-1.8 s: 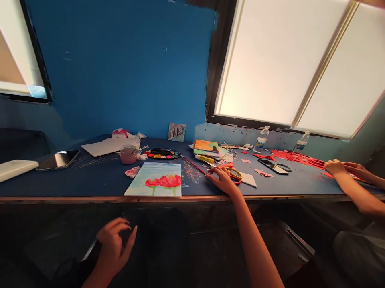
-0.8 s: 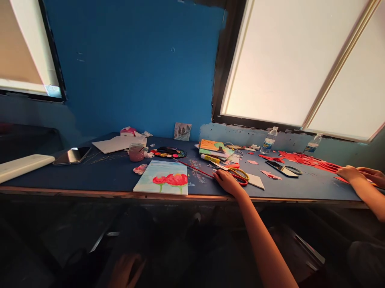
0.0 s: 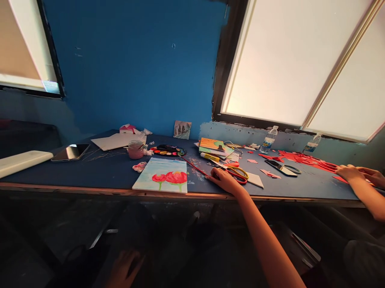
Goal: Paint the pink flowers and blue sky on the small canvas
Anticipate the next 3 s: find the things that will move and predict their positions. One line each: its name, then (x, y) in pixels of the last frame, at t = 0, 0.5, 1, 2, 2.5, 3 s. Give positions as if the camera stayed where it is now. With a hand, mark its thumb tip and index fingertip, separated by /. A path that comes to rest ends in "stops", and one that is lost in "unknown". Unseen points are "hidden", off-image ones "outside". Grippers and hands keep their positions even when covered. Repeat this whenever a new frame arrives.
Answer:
long red paintbrush: (197, 168) (199, 166) (200, 166) (190, 164) stops
right hand: (208, 176)/(212, 178) (212, 174)/(213, 179) (213, 172)/(216, 179) (282, 168)/(280, 168) (260, 165)/(265, 165) (200, 164)/(205, 163)

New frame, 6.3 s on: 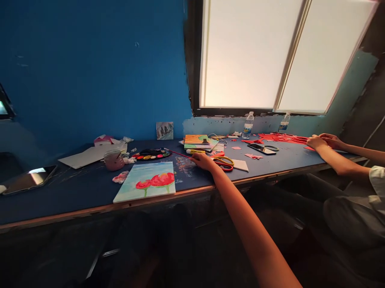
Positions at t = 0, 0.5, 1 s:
long red paintbrush: (182, 154) (178, 157) (176, 162)

